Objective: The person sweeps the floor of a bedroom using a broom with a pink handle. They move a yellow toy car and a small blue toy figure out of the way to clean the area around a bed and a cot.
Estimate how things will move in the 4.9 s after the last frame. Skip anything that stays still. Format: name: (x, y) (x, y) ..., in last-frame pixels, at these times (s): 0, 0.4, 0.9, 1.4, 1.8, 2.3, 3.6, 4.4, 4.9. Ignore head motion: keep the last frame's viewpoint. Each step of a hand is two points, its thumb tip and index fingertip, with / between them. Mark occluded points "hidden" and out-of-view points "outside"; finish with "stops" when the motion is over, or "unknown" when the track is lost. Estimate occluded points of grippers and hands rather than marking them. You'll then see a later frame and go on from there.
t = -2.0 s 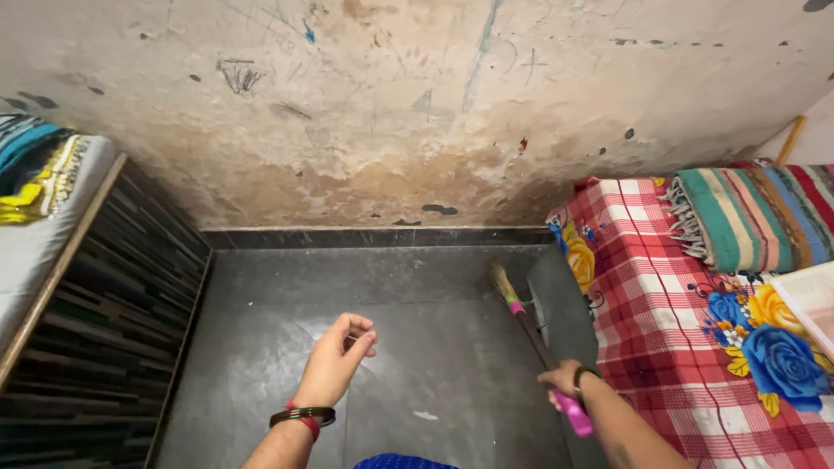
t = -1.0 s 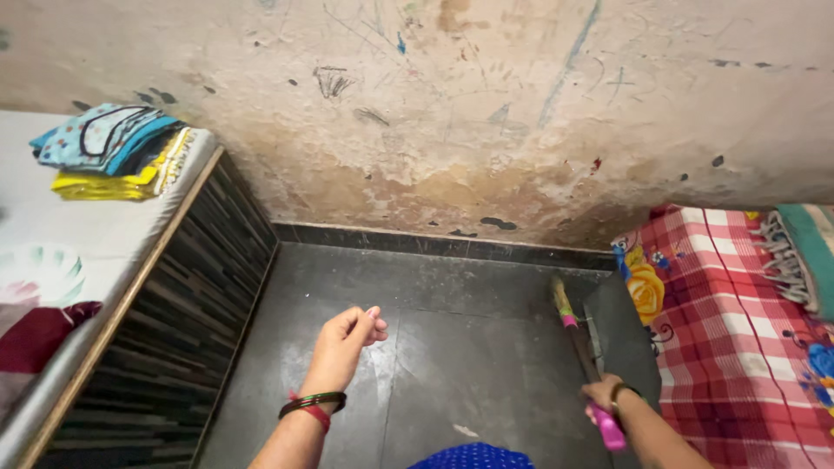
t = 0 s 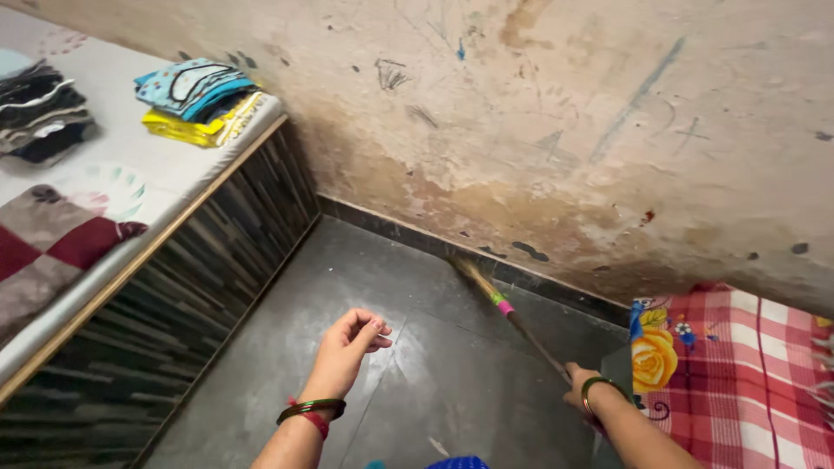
grass broom with pink handle: (523, 331) (496, 332) (548, 310) (511, 311) (517, 303) (490, 300) (438, 258) (417, 249) (409, 235)
left hand: (375, 321)/(381, 326) (376, 310)/(382, 315) (390, 292)/(395, 298) (409, 290)/(413, 294) (392, 299)/(397, 305) (390, 298)/(394, 303) (295, 224)/(302, 230) (269, 219)/(275, 225) (300, 208)/(305, 213)
right hand: (568, 397)/(566, 365) (579, 376)/(565, 349) (612, 367)/(599, 339) (611, 354)/(582, 322) (578, 347)/(563, 318) (550, 343)/(534, 312) (493, 292)/(479, 271) (492, 267)/(471, 250) (471, 248)/(453, 237)

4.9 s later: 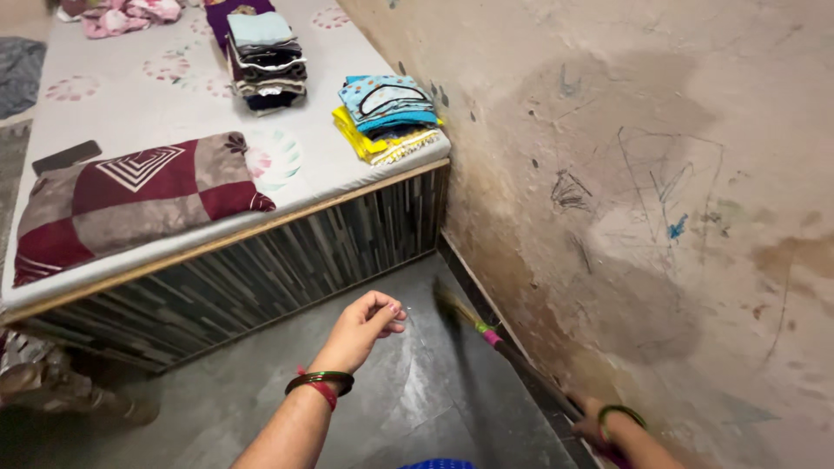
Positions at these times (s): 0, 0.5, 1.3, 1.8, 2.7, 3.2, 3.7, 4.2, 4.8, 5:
grass broom with pink handle: (511, 357) (510, 332) (517, 316) (497, 331) (452, 340) (488, 336) (492, 370) (386, 438) (416, 414) (483, 408)
left hand: (392, 306)/(397, 310) (404, 316)/(408, 321) (380, 325)/(386, 329) (383, 332)/(387, 336) (333, 371)/(339, 375) (350, 349)/(356, 354) (326, 380)/(333, 383) outside outside outside
right hand: (573, 431)/(560, 395) (559, 401)/(557, 368) (589, 376)/(572, 343) (549, 388)/(537, 356) (526, 387)/(503, 361) (577, 395)/(558, 365) (564, 433)/(548, 396) outside/(447, 451) outside/(487, 440) outside/(535, 436)

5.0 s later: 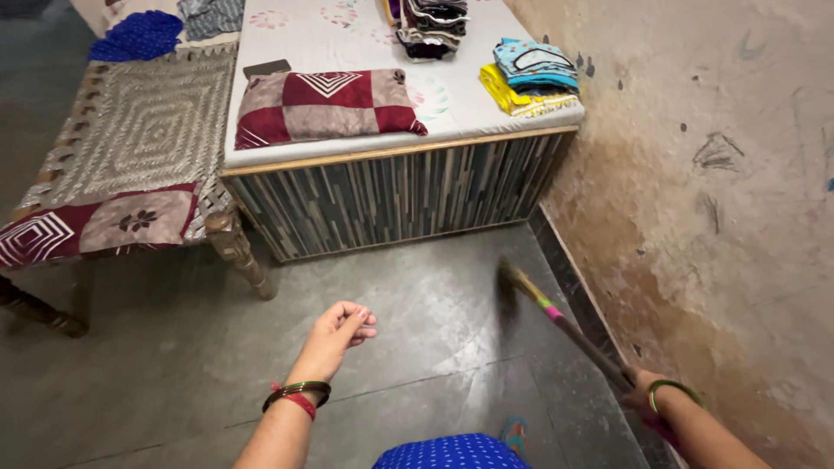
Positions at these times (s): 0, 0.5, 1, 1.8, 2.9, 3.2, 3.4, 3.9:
grass broom with pink handle: (572, 332) (499, 375) (593, 362) (559, 409) (629, 465) (587, 434) (595, 380) (582, 364)
left hand: (360, 312)/(366, 316) (397, 308)/(403, 313) (456, 312)/(459, 318) (509, 332)/(511, 336) (608, 385)/(604, 390) (574, 369)/(572, 373) (539, 353)/(538, 359) (494, 326)/(493, 332)
right hand: (619, 404)/(616, 365) (588, 439)/(570, 402) (679, 445)/(663, 407) outside/(642, 445) outside outside outside/(669, 434) (616, 435)/(619, 402)

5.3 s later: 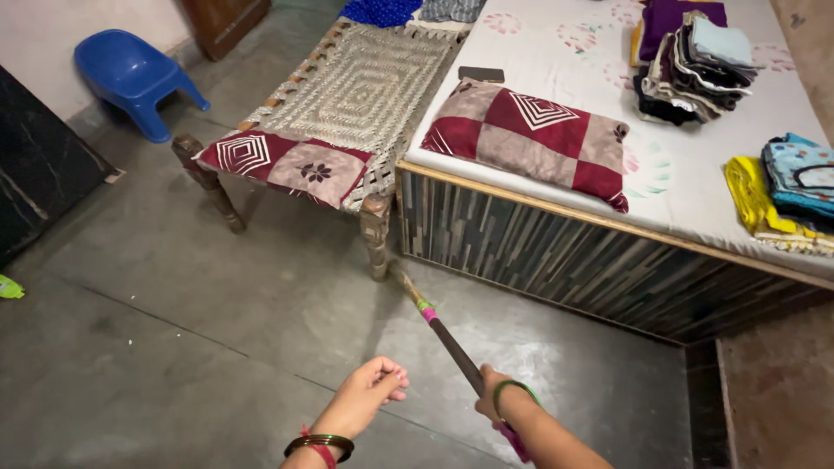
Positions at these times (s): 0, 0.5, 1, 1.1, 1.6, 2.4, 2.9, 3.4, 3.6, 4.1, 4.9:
grass broom with pink handle: (444, 336) (443, 322) (467, 343) (474, 341) (500, 333) (487, 348) outside (657, 454) (607, 393) (593, 396) (584, 390)
left hand: (402, 375)/(403, 380) (387, 373)/(388, 377) (396, 363)/(400, 366) (414, 363)/(417, 365) (480, 390)/(479, 388) outside outside outside outside outside outside
right hand: (487, 408)/(483, 379) (487, 387)/(486, 363) (527, 391)/(511, 363) (540, 383)/(522, 360) (560, 354)/(542, 338) (544, 345)/(536, 327) (607, 391)/(566, 383) (638, 369)/(607, 356) (610, 320)/(585, 306) (613, 323)/(587, 311) (602, 332)/(579, 322)

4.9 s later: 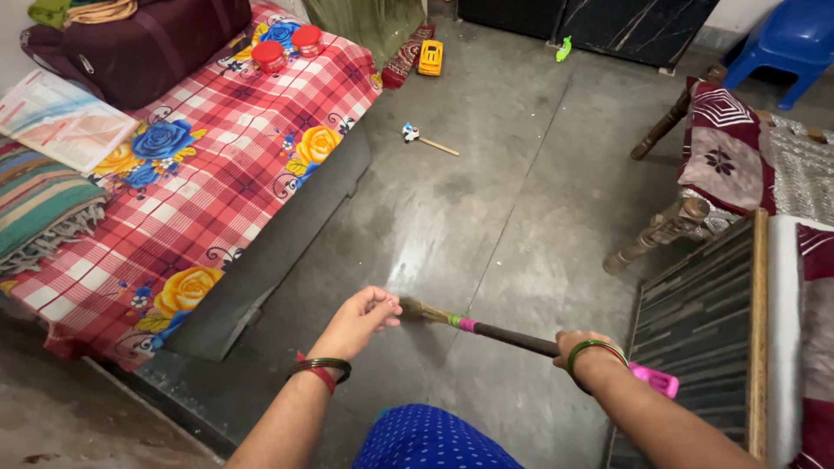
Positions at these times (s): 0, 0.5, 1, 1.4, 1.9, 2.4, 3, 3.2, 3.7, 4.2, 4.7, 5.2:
grass broom with pink handle: (498, 334) (504, 343) (524, 377) (576, 356) (545, 379) (490, 322) (474, 311) (468, 280) (353, 323) (415, 274) (342, 292) (339, 273)
left hand: (392, 302)/(394, 304) (403, 300)/(405, 300) (439, 304)/(440, 306) (472, 322)/(472, 323) (484, 313)/(485, 315) (380, 285)/(385, 287) (315, 249)/(322, 253) (313, 239)/(319, 244) (274, 228)/(281, 232) (245, 231)/(254, 236) (226, 226)/(236, 230) (203, 236)/(216, 242)
right hand: (556, 363)/(565, 349) (569, 375)/(578, 361) (621, 402)/(622, 380) (664, 394)/(668, 376) (639, 406)/(639, 385) (565, 357)/(570, 342) (539, 335)/(552, 323) (523, 317)/(538, 307) (421, 330)/(428, 314) (460, 307)/(475, 297) (416, 286)/(416, 274) (393, 282)/(400, 272)

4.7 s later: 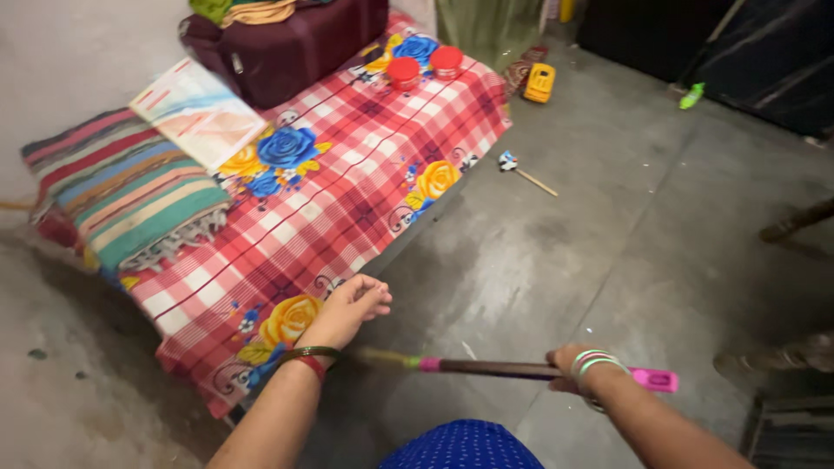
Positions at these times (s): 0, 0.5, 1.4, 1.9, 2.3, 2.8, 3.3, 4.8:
grass broom with pink handle: (464, 367) (456, 338) (505, 311) (446, 343) (462, 296) (483, 265) (475, 265) (481, 262)
left hand: (380, 289)/(384, 291) (356, 297)/(362, 300) (364, 298)/(368, 301) (397, 282)/(399, 284) (361, 284)/(365, 288) (408, 256)/(408, 263) (404, 208)/(408, 213) (400, 216)/(405, 221)
right hand: (554, 389)/(552, 370) (519, 367)/(524, 355) (544, 366)/(557, 358) (519, 375)/(518, 361) (514, 332)/(517, 326) (507, 306)/(515, 307) (503, 318)/(507, 313) (493, 318)/(498, 314)

